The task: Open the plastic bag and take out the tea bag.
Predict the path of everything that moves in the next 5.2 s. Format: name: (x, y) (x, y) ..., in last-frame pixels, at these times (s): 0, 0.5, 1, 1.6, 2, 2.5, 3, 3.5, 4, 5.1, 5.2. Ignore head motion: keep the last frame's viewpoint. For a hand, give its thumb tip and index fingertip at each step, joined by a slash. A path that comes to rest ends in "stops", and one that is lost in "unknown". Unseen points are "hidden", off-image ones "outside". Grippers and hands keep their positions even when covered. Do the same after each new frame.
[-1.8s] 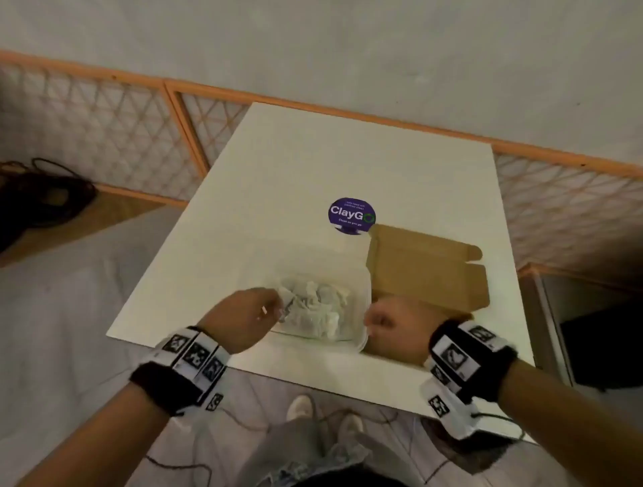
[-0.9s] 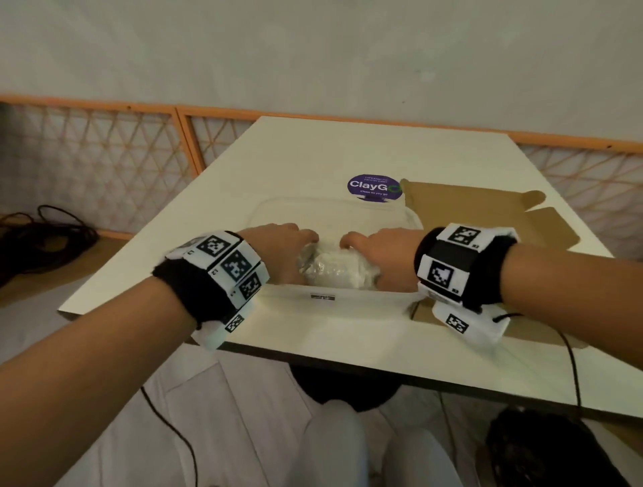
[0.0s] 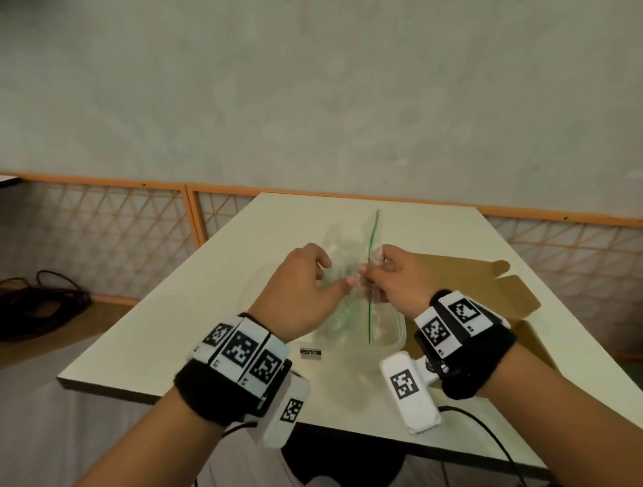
clear zip bag with green seal: (354, 281) (347, 295) (349, 306) (356, 308) (351, 308) (355, 310) (357, 290) (354, 289) (351, 295) (329, 293) (333, 298)
bunch of tea bags: (335, 332) (342, 331) (348, 335) (349, 335) (348, 332) (346, 333) (352, 323) (351, 324) (360, 332) (344, 321) (349, 325)
left hand: (354, 271)/(332, 263) (353, 262)/(343, 275) (344, 273)/(348, 276) (340, 285)/(344, 284) (341, 281)/(347, 285) (343, 270)/(350, 285) (319, 267)/(316, 278) (315, 257)/(332, 257) (306, 253)/(317, 266) (309, 253)/(328, 274) (324, 271)/(329, 281)
right hand: (359, 265)/(366, 272) (347, 282)/(339, 284) (345, 279)/(345, 279) (361, 276)/(354, 286) (347, 278)/(348, 286) (352, 275)/(355, 277) (410, 259)/(407, 259) (379, 270)/(385, 285) (341, 263)/(353, 273) (332, 272)/(328, 281) (334, 276)/(328, 284)

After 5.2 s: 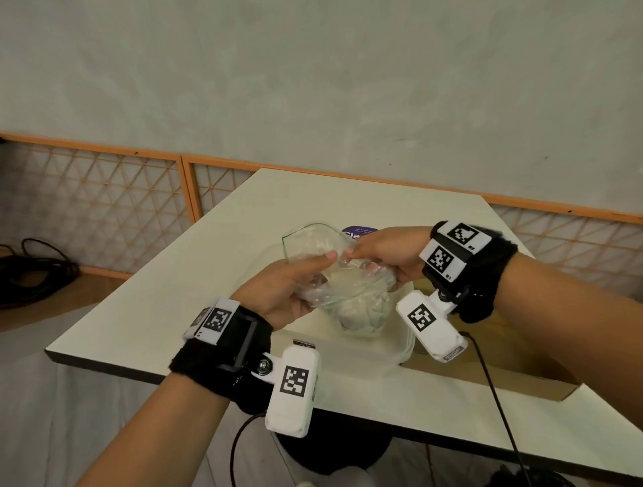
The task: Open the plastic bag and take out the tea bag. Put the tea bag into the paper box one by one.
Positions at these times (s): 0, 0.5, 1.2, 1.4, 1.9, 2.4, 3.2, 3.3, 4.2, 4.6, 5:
clear zip bag with green seal: (344, 280) (323, 262) (340, 254) (351, 258) (329, 266) (323, 259) (332, 281) (337, 286) (346, 294) (350, 303) (350, 303)
bunch of tea bags: (360, 309) (343, 274) (344, 254) (343, 259) (324, 266) (335, 253) (334, 261) (345, 262) (354, 252) (336, 240) (324, 217)
left hand: (338, 251)/(340, 262) (292, 247)/(294, 260) (298, 247)/(313, 246) (313, 253)/(336, 258) (295, 246)/(303, 258) (291, 254)/(298, 256) (312, 298)/(311, 252) (310, 299)/(318, 255) (345, 242)/(319, 212) (351, 251)/(341, 231) (337, 231)/(342, 215)
right hand: (345, 257)/(338, 266) (327, 239)/(350, 237) (385, 247)/(358, 252) (376, 242)/(362, 252) (353, 256)/(350, 254) (370, 265)/(355, 259) (340, 259)/(341, 222) (341, 275)/(335, 239) (344, 247)/(358, 243) (333, 233)/(331, 230) (352, 270)/(350, 250)

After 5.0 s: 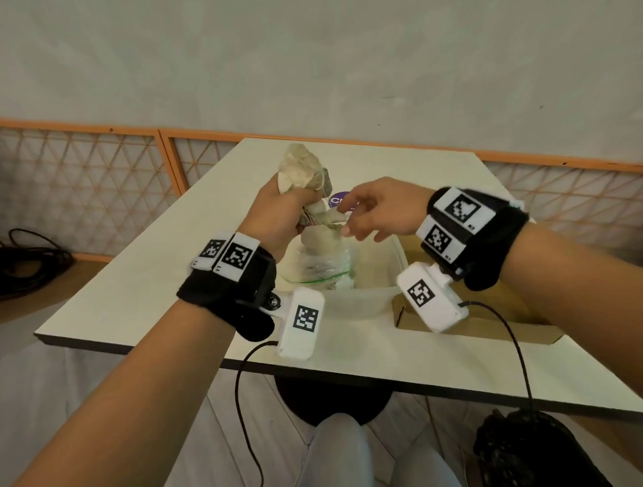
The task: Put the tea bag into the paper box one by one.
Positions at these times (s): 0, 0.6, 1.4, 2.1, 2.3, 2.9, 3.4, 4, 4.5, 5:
bunch of tea bags: (303, 179) (301, 149) (328, 160) (402, 210) (386, 209) (422, 265) (453, 268) (451, 250) (385, 255) (424, 254)
white tea bag with string: (320, 240) (316, 230) (350, 232) (484, 296) (477, 315) (507, 333) (491, 288) (464, 230) (392, 234) (456, 246)
white tea bag with string: hidden hidden hidden hidden hidden (443, 321) (464, 330) (482, 289) (494, 285) (491, 275)
left hand: (318, 193)/(323, 176) (316, 155)/(314, 154) (349, 161)/(346, 156) (417, 211)/(417, 210) (397, 212)/(393, 216) (443, 268)/(443, 267) (493, 248)/(492, 270) (483, 238)/(484, 242) (406, 238)/(414, 238) (453, 272)/(451, 261)
right hand: (337, 233)/(334, 214) (316, 237)/(353, 235) (341, 240)/(339, 213) (490, 285)/(490, 293) (479, 306)/(483, 318) (514, 317)/(505, 322) (493, 273)/(491, 281) (478, 292)/(467, 278) (497, 286)/(498, 289) (496, 279)/(493, 280)

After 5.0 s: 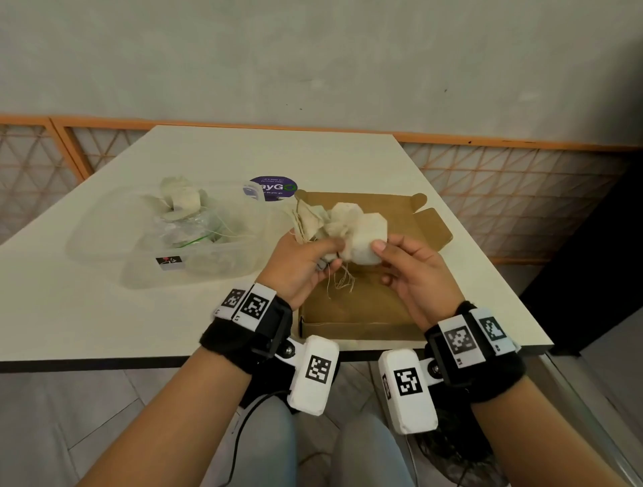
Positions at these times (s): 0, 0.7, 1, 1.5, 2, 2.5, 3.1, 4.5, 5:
bunch of tea bags: (315, 227) (315, 228) (327, 229) (318, 228) (336, 232) (310, 228) (313, 224) (328, 227) (328, 224)
white tea bag with string: (344, 217) (352, 231) (360, 228) (359, 231) hidden hidden hidden hidden hidden
white tea bag with string: (368, 239) (390, 236) (378, 247) (391, 240) (384, 251) (390, 250) (384, 251) (387, 231) (377, 239)
left hand: (343, 242)/(342, 232) (349, 235)/(346, 231) (362, 239)/(358, 235) (353, 236)/(349, 229) (372, 252)/(369, 239) (347, 230)/(338, 230) (358, 237)/(351, 229) (360, 234)/(357, 234) (360, 223)/(358, 227)
right hand: (371, 243)/(370, 244) (400, 236)/(396, 232) (374, 242)/(376, 241) (392, 237)/(389, 229) (378, 243)/(379, 232) (391, 241)/(390, 234) (387, 240)/(387, 245) (393, 235)/(388, 231) (381, 241)/(376, 238)

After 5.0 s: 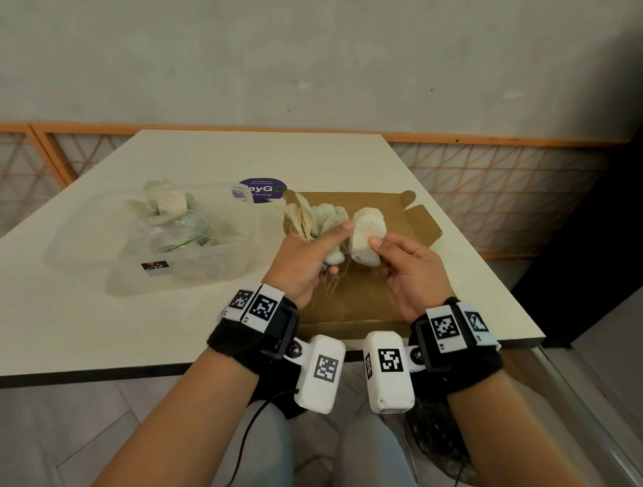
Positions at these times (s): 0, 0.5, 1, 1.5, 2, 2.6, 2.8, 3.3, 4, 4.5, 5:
bunch of tea bags: (318, 224) (312, 224) (325, 226) (277, 227) (244, 260) (265, 265) (262, 263) (308, 233) (318, 235) (310, 233) (307, 235)
white tea bag with string: (368, 237) (383, 236) (368, 241) (360, 244) (314, 267) (312, 269) (316, 283) stops
white tea bag with string: hidden hidden hidden hidden hidden hidden hidden (343, 241) (363, 251) (353, 250) (375, 267)
left hand: (350, 222)/(348, 225) (345, 230)/(339, 224) (359, 231)/(355, 230) (306, 222)/(309, 224) (286, 255)/(278, 266) (301, 279)/(295, 271) (292, 267)/(287, 271) (338, 245)/(341, 240) (348, 247)/(347, 249) (340, 249)/(345, 251) (324, 238)/(331, 245)
right hand: (372, 239)/(367, 236) (390, 232)/(392, 232) (372, 237)/(378, 235) (362, 246)/(362, 246) (323, 269)/(321, 262) (309, 265)/(316, 250) (326, 236)/(330, 221) (350, 255)/(351, 243) (372, 244)/(376, 248) (340, 268)/(342, 252) (381, 243)/(377, 244)

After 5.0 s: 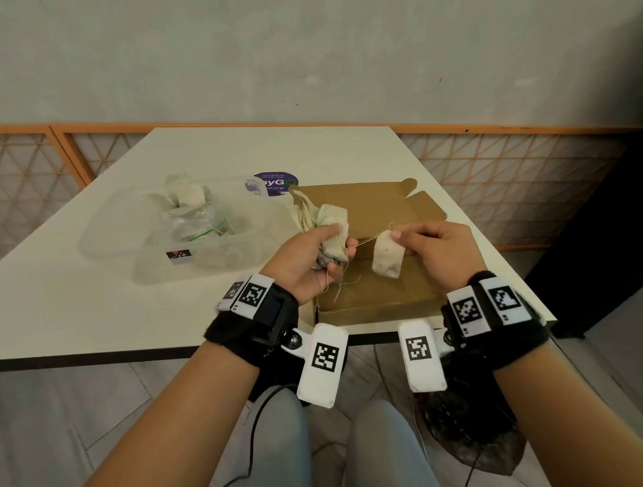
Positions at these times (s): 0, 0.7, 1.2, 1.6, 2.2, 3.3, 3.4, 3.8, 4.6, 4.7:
bunch of tea bags: (321, 224) (321, 221) (322, 223) (316, 224) (324, 211) (348, 220) (337, 216) (332, 215) (327, 215) (323, 214)
white tea bag with string: (388, 254) (362, 250) (374, 243) (407, 232) (387, 237) (404, 260) (402, 250) (412, 227) (395, 242) (399, 239)
left hand: (338, 226)/(345, 233) (357, 229)/(357, 233) (355, 225)/(356, 231) (353, 227)/(344, 222) (358, 225)/(362, 227) (380, 226)/(373, 223) (368, 223)/(363, 223) (360, 219)/(356, 221) stops
right hand: (393, 230)/(390, 231) (371, 236)/(366, 223) (372, 227)/(376, 219) (413, 221)/(414, 215) (375, 247)/(370, 221) (392, 229)/(388, 236) (400, 236)/(396, 230) (421, 219)/(417, 205) (399, 228)/(401, 224) (407, 228)/(408, 225)

